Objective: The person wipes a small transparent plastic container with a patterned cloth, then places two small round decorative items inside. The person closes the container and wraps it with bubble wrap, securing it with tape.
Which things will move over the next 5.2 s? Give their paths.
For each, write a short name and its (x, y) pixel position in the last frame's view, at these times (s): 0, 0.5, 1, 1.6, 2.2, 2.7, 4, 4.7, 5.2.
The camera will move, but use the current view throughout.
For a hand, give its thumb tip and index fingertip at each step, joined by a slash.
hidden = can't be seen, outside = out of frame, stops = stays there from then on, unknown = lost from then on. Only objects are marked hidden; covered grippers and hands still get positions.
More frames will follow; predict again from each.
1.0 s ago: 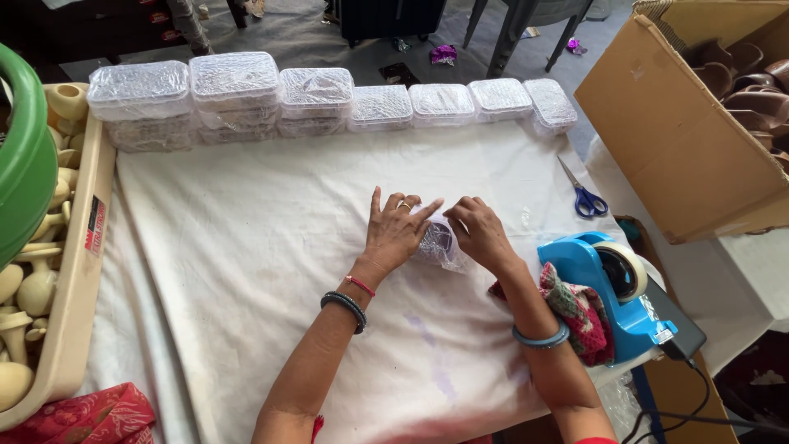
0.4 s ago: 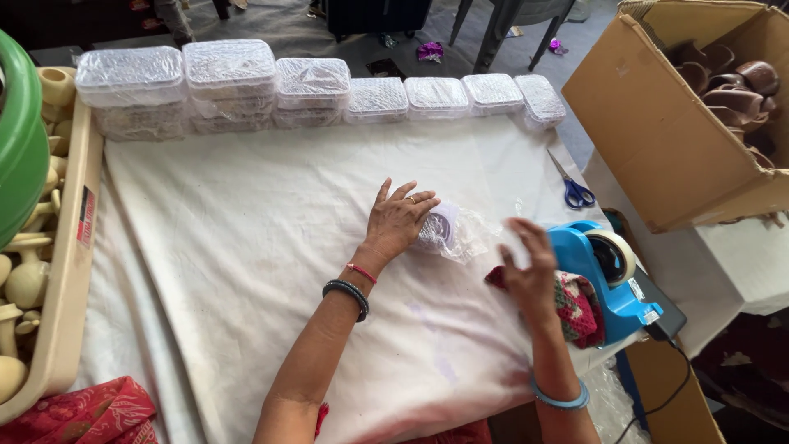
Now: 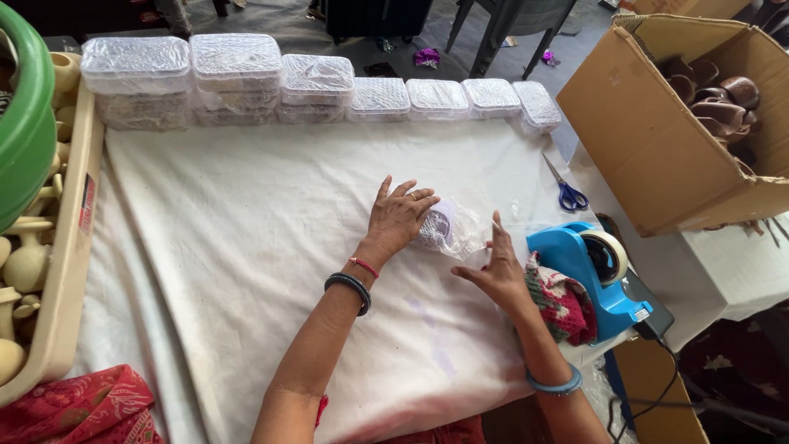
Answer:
small clear plastic container in plastic wrap: (432, 227) (435, 225) (429, 218) (430, 225) (428, 220) (429, 225) (426, 222) (409, 221) (405, 219)
left hand: (429, 211)/(437, 201) (431, 211)/(438, 201) (422, 210)/(432, 177) (415, 206)/(424, 204) (415, 204)/(423, 202) (425, 212)/(415, 212) (424, 214)/(385, 151) (403, 200)/(396, 173) (378, 209)/(377, 184)
right hand: (453, 269)/(501, 208) (459, 230)/(486, 199) (440, 214)/(444, 196) (457, 242)/(461, 220) (442, 218)/(444, 215) (454, 219)/(454, 216) (406, 187)/(406, 186) (416, 209)/(417, 208) (422, 202)/(423, 201)

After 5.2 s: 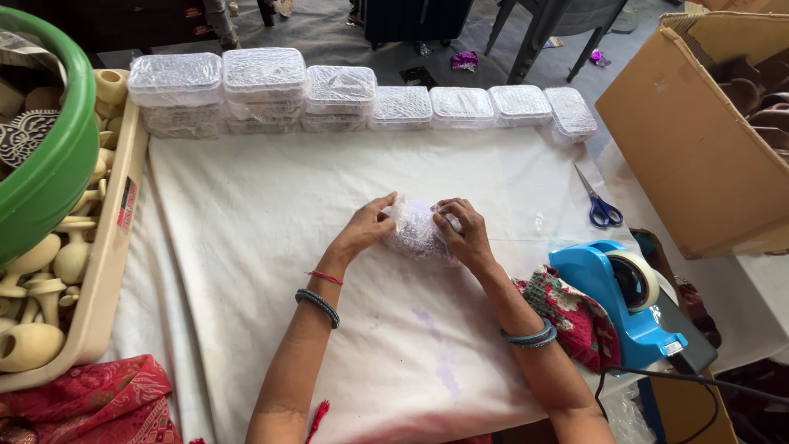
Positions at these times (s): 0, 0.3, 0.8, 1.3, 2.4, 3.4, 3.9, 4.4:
small clear plastic container in plastic wrap: (419, 231) (421, 232) (428, 234) (432, 234) (439, 244) stops
left hand: (393, 220)/(395, 195) (410, 209)/(410, 203) (409, 217)/(417, 213) (415, 215)/(423, 200) (418, 219)/(433, 208) (424, 218)/(429, 206) (423, 219)/(430, 211) (419, 220)/(437, 197)
right hand: (435, 215)/(437, 214) (432, 219)/(437, 216) (442, 218)/(445, 215) (485, 213)/(485, 206) (451, 222)/(448, 216) (438, 228)/(442, 213) (444, 229)/(450, 208) (455, 222)/(454, 219)

